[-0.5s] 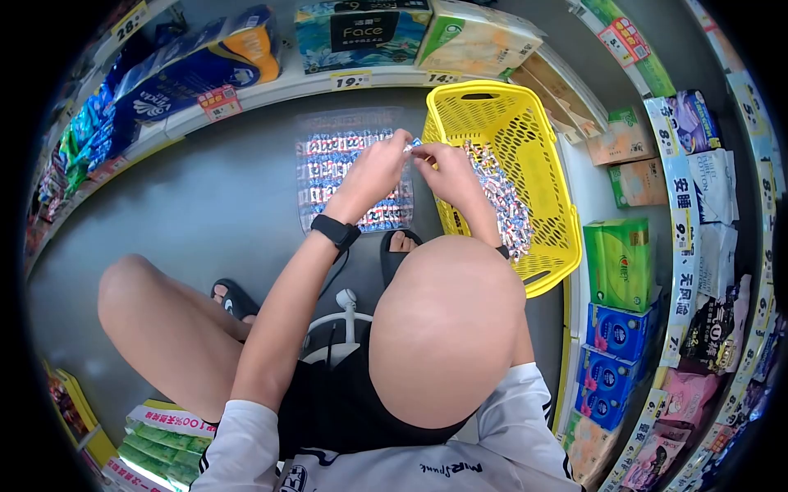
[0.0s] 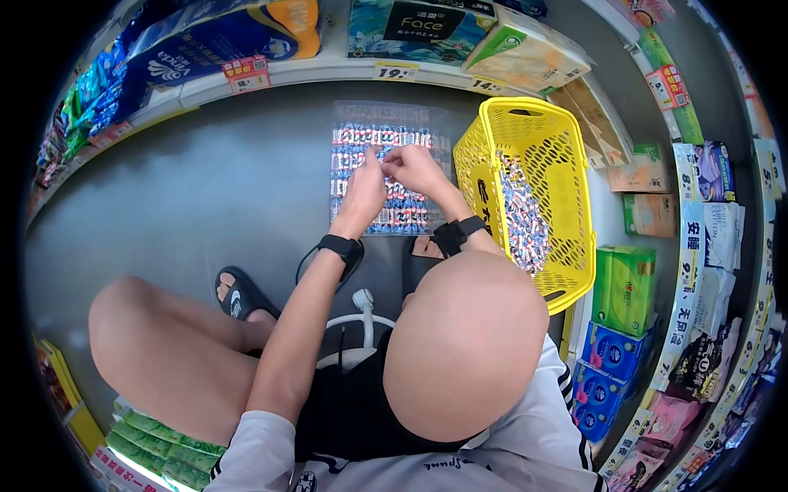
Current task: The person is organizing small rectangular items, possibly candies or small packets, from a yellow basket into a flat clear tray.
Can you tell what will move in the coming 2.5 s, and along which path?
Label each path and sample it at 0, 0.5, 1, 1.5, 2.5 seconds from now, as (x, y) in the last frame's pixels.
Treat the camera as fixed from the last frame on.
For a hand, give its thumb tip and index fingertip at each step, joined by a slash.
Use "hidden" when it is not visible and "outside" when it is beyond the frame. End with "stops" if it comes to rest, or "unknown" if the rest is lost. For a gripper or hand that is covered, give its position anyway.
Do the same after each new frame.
small blue-and-white wrapped candy: (382, 161) (360, 157) (353, 162) (352, 160) hidden
left hand: (379, 167)/(374, 147) (369, 184)/(356, 157) (362, 195)/(350, 163) (361, 196)/(350, 164) (367, 193)/(364, 173)
right hand: (388, 164)/(386, 161) (362, 159)/(365, 157) (353, 153)/(358, 151) (355, 155)/(358, 156) (390, 166)/(386, 158)

